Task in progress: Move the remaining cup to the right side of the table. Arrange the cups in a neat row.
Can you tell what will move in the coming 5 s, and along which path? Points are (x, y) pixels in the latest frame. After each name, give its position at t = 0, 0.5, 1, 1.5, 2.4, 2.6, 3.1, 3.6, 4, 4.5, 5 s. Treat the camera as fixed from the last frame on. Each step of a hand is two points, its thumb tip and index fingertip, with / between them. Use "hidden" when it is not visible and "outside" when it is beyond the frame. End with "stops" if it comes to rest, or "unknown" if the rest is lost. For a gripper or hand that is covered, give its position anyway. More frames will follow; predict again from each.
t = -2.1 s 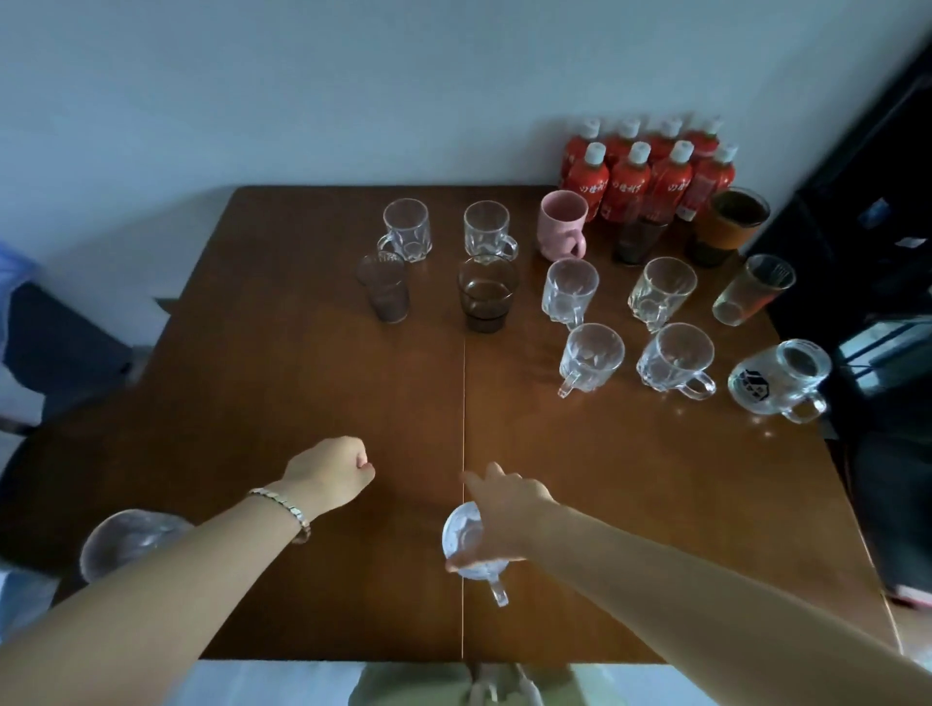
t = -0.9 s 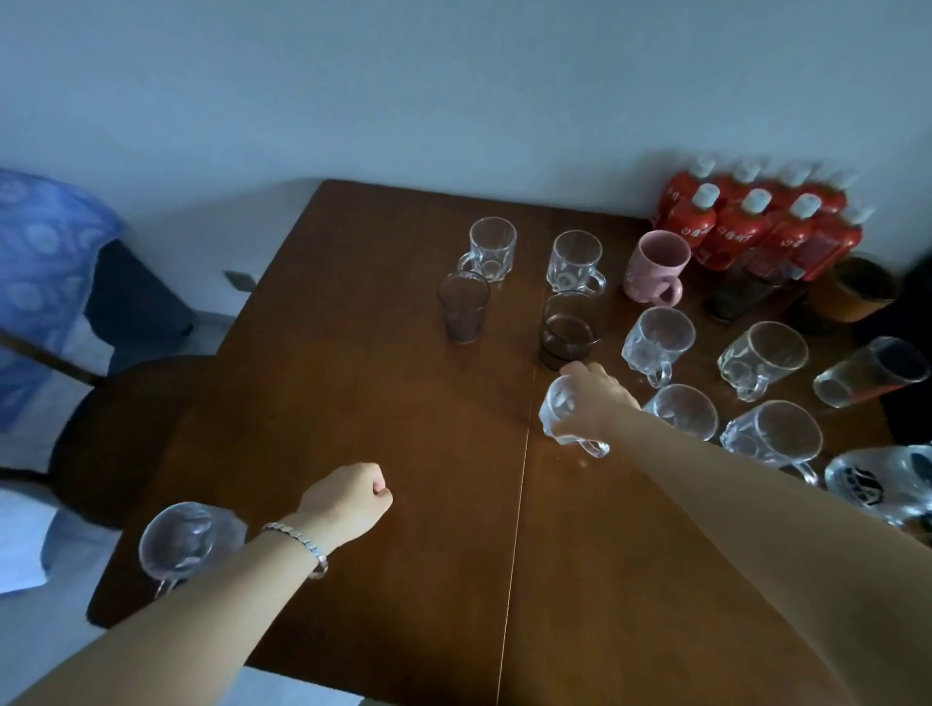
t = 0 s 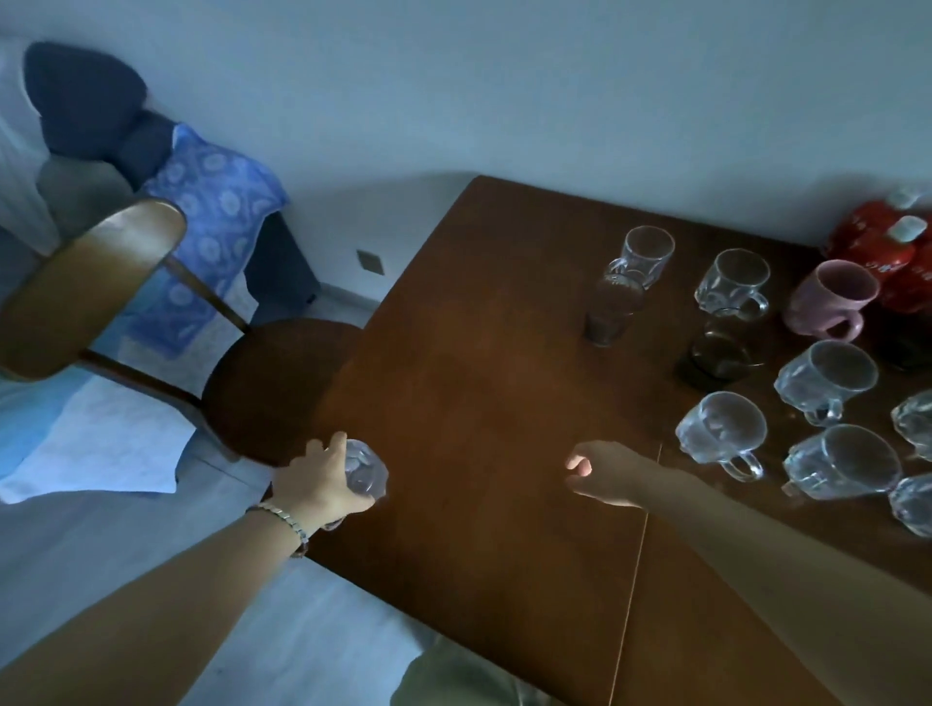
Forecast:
clear faceted glass mug: (354, 473) (470, 414) (602, 378) stops
pink mug: (830, 300) (830, 300) (830, 300) (830, 300) (830, 300) (830, 300) (830, 300) (830, 300) (830, 300) (853, 295) (819, 310)
dark ribbed tumbler: (909, 341) (909, 341) (909, 341) (909, 341) (909, 341) (909, 341) (928, 322) outside outside outside outside
left hand: (378, 496)/(343, 434) (478, 438)/(480, 377) (603, 403)/(622, 341) (639, 395)/(638, 352) outside outside outside outside outside (904, 298)/(914, 257) (764, 289)/(721, 236)
right hand: (564, 475)/(565, 462) (640, 508)/(647, 498) (743, 574)/(742, 565) (751, 575)/(752, 566) outside outside outside outside outside outside (818, 305)/(846, 273)

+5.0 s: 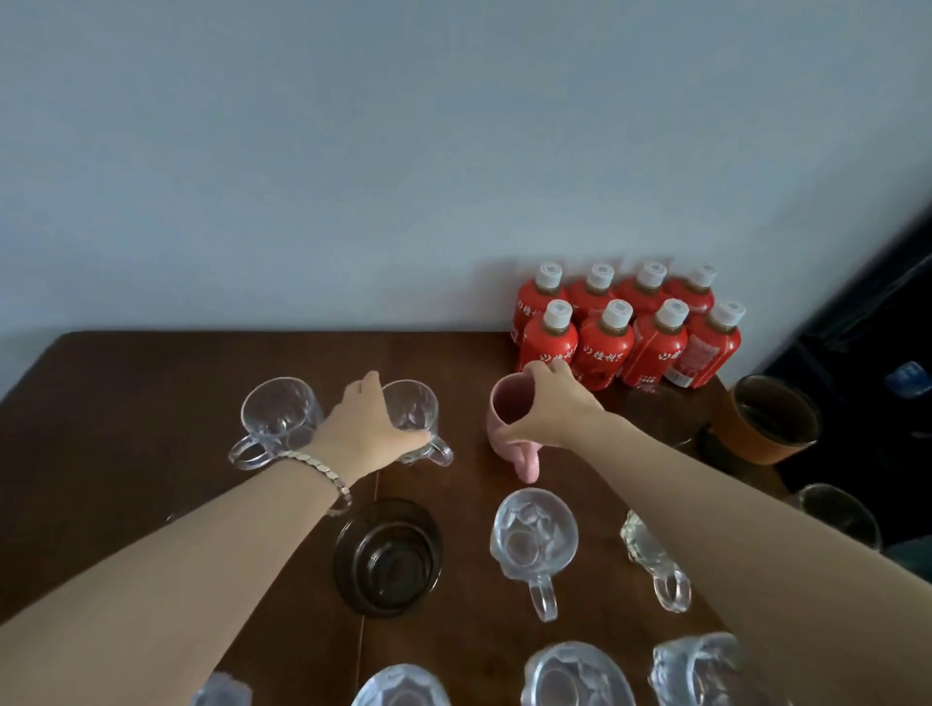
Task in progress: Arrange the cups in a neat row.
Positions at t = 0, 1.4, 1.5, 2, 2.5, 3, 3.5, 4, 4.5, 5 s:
small clear glass mug: (281, 418) (281, 418) (281, 418) (279, 422) (245, 456) (239, 443) (236, 441) (232, 435) (236, 442) (236, 442)
small clear glass mug: (409, 421) (384, 430) (384, 429) (368, 428) (367, 431) (366, 431) (363, 426) (371, 432) stops
left hand: (432, 434)/(372, 367) (392, 461)/(389, 377) (401, 461)/(387, 375) (255, 443)/(249, 473) (240, 493)/(231, 505) (236, 475)/(224, 477) (229, 470)/(222, 470) (224, 462)/(214, 472) (394, 475)/(390, 483) (723, 567)/(675, 495)
right hand: (498, 436)/(522, 375) (479, 453)/(519, 375) (459, 437)/(508, 361) (344, 457)/(366, 378) (340, 460)/(373, 385) (338, 459)/(373, 382) (338, 448)/(374, 375) (373, 445)/(391, 405) (560, 556)/(547, 544) (853, 547)/(878, 477)

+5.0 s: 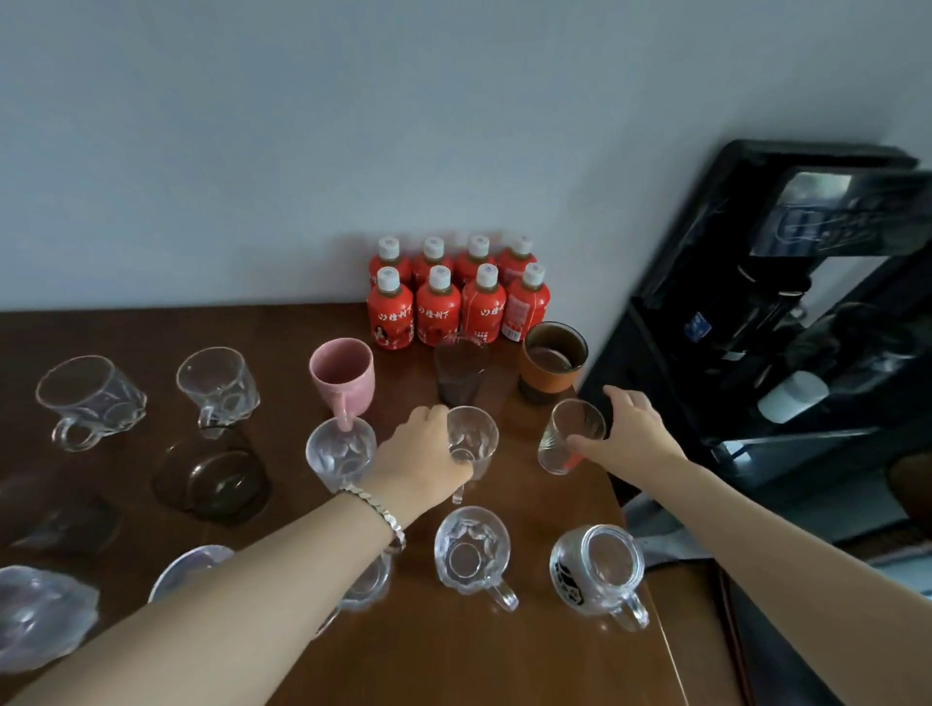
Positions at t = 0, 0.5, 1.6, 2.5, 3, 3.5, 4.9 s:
clear tumbler: (569, 437) (569, 450) (577, 450) stops
yellowish clear glass mug: (467, 441) (469, 437) (478, 452) (466, 454) (467, 467) (466, 450) (471, 457)
clear faceted glass mug: (341, 451) (341, 451) (341, 451) (348, 452) (338, 489) (338, 477) (340, 479)
dark purple tumbler: (58, 515) (58, 515) (58, 515) (58, 515) (58, 515) (58, 515) (73, 494)
wide smoky glass: (213, 475) (213, 475) (213, 475) (213, 475) (213, 475) (213, 475) (181, 482)
left hand: (468, 456)/(449, 411) (485, 469)/(450, 399) (498, 478)/(462, 412) (381, 472)/(336, 437) (363, 511)/(314, 454) (365, 494)/(313, 438) (37, 534)/(30, 451)
right hand: (569, 436)/(603, 388) (545, 452)/(578, 402) (570, 468)/(569, 402) (448, 475)/(465, 404) (451, 489)/(461, 414) (446, 474)/(472, 407) (109, 526)/(207, 427)

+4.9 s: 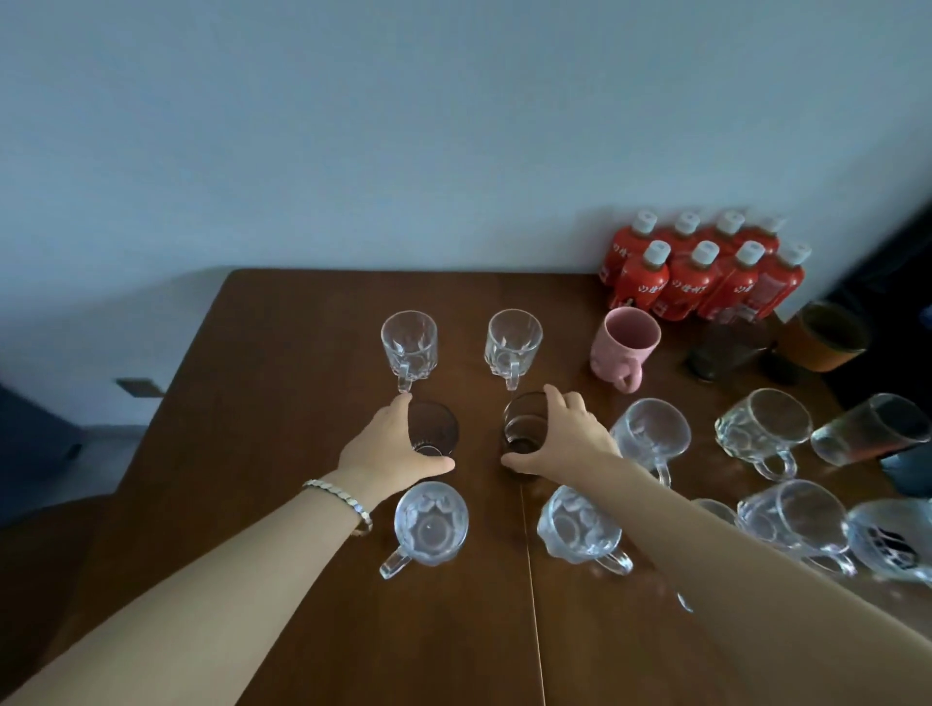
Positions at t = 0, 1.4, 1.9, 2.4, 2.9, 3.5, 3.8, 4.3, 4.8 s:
clear faceted glass mug: (580, 525) (572, 524) (560, 591) (534, 588) (531, 580) (548, 589) (548, 566) (531, 574) (531, 574)
clear faceted glass mug: (431, 523) (431, 523) (420, 542) (380, 581) stops
clear faceted glass mug: (711, 517) (711, 517) (711, 517) (711, 517) (711, 517) (711, 517) (711, 517) (712, 542) (688, 545)
clear faceted glass mug: (794, 520) (794, 520) (794, 520) (794, 520) (794, 520) (794, 520) (794, 520) (795, 518) (768, 518)
dark purple tumbler: (430, 429) (393, 450) stops
wide smoky glass: (530, 426) (528, 450) stops
left hand: (453, 459)/(410, 390) (432, 514)/(381, 459) (410, 578)/(392, 569) (391, 628)/(388, 643) (394, 628)/(383, 639) (552, 617)/(503, 532) (580, 585)/(532, 507) (749, 597)/(689, 495) (742, 586)/(681, 498)
right hand: (499, 458)/(545, 381) (551, 547)/(582, 465) (534, 623)/(575, 524) (500, 616)/(550, 531) (495, 599)/(550, 527) (622, 606)/(639, 548) (730, 616)/(712, 572) (877, 577)/(853, 505) (797, 555)/(813, 489)

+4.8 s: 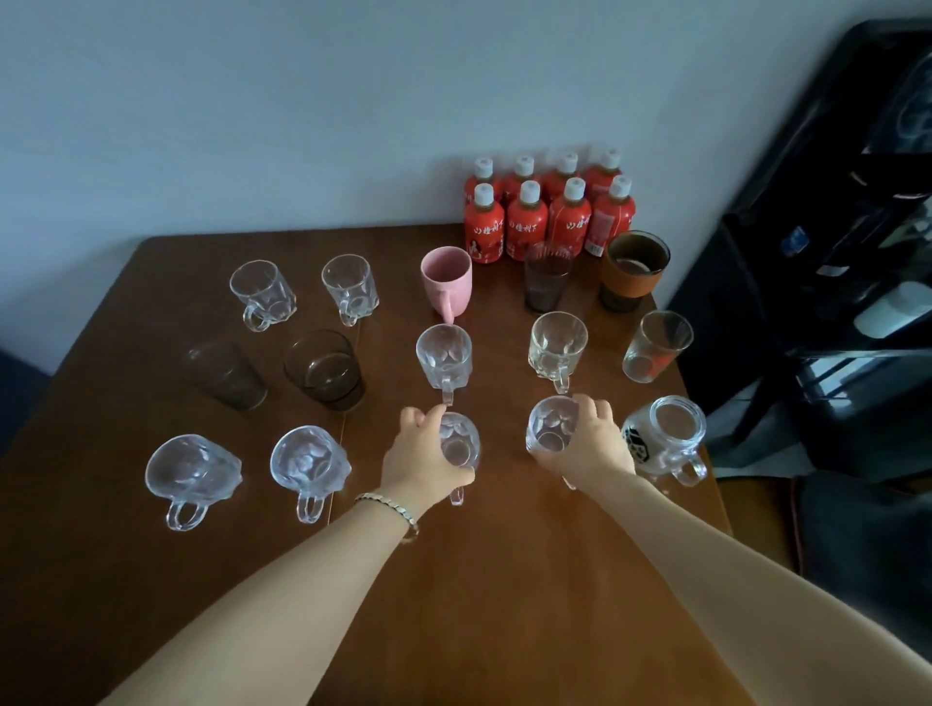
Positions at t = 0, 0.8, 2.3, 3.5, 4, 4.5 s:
clear faceted glass mug: (453, 443) (439, 457) (432, 458) stops
clear faceted glass mug: (555, 426) (567, 447) stops
glass jar mug with black logo: (664, 437) (664, 437) (664, 437) (687, 461) stops
left hand: (471, 468)/(443, 402) (456, 481)/(430, 415) (569, 470)/(570, 403) (581, 475)/(562, 405) (585, 479)/(564, 413) (585, 482)/(563, 415)
right hand: (531, 446)/(572, 394) (538, 462)/(591, 414) (596, 329)/(615, 286) (671, 468)/(698, 421) (637, 339)/(678, 289) (640, 362)/(677, 315)

